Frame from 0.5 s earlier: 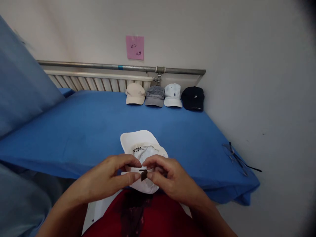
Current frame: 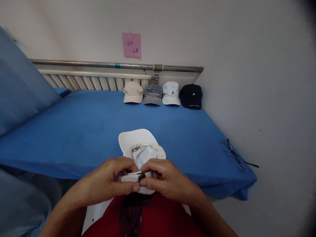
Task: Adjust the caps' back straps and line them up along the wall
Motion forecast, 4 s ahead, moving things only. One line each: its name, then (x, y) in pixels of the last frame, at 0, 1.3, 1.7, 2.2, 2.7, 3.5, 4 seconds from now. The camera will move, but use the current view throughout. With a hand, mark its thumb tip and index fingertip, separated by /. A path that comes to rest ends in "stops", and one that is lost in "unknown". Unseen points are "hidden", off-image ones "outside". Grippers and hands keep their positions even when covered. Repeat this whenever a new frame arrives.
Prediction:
left hand: (138, 184)/(136, 180) (140, 174)/(135, 180) (130, 163)/(124, 166) (136, 176)/(128, 185) (131, 177)/(128, 190) (135, 185)/(139, 173) (133, 178)/(132, 186)
right hand: (140, 183)/(139, 179) (143, 174)/(145, 178) (144, 168)/(148, 173) (140, 179)/(144, 183) (139, 178)/(142, 183) (142, 185)/(140, 185) (147, 178)/(143, 175)

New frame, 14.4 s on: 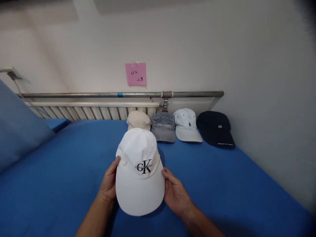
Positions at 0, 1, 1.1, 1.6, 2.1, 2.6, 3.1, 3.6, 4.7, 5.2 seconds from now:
white CK baseball cap: (140, 170) (140, 163) (140, 163) (145, 159) (145, 159) (146, 159) (146, 157) stops
left hand: (123, 159)/(130, 157) (126, 162)/(129, 158) (127, 163)/(129, 158) (134, 170)/(137, 161) (135, 171)/(137, 162) (136, 173)/(139, 163) (132, 171)/(135, 163) (129, 170)/(134, 160) (128, 172)/(134, 161) (128, 173)/(134, 161)

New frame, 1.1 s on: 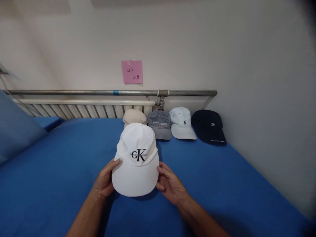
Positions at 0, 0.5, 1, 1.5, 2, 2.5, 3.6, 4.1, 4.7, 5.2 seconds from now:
white CK baseball cap: (136, 159) (141, 156) (141, 156) (142, 156) (142, 154) (141, 154) (142, 153) stops
left hand: (123, 160)/(125, 156) (130, 166)/(133, 158) (131, 167)/(134, 158) (132, 170)/(135, 160) (128, 168)/(131, 160) (125, 166)/(130, 157) (124, 169)/(130, 158) (124, 170)/(130, 158) (123, 170)/(130, 158) (122, 170)/(127, 160)

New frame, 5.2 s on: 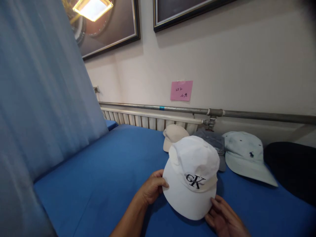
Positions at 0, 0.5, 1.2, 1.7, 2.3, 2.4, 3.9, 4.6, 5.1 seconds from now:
white CK baseball cap: (191, 176) (191, 177) (193, 175) (193, 175) (194, 172) (188, 165) (151, 135) stops
left hand: (167, 187)/(172, 178) (167, 187)/(172, 179) (173, 189)/(177, 182) (178, 187)/(177, 184) (175, 187)/(175, 178) (169, 179)/(169, 173) (142, 142)/(141, 139) (142, 142)/(140, 141) (163, 147)/(163, 143)
right hand: (210, 198)/(210, 196) (210, 197)/(210, 197) (214, 198)/(214, 197) (211, 198)/(215, 203) (211, 200)/(210, 196) (207, 201)/(205, 194) unknown

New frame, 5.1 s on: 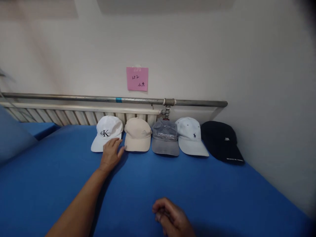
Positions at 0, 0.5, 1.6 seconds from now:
left hand: (122, 147)/(122, 142) (131, 154)/(132, 150) (130, 152)/(134, 144)

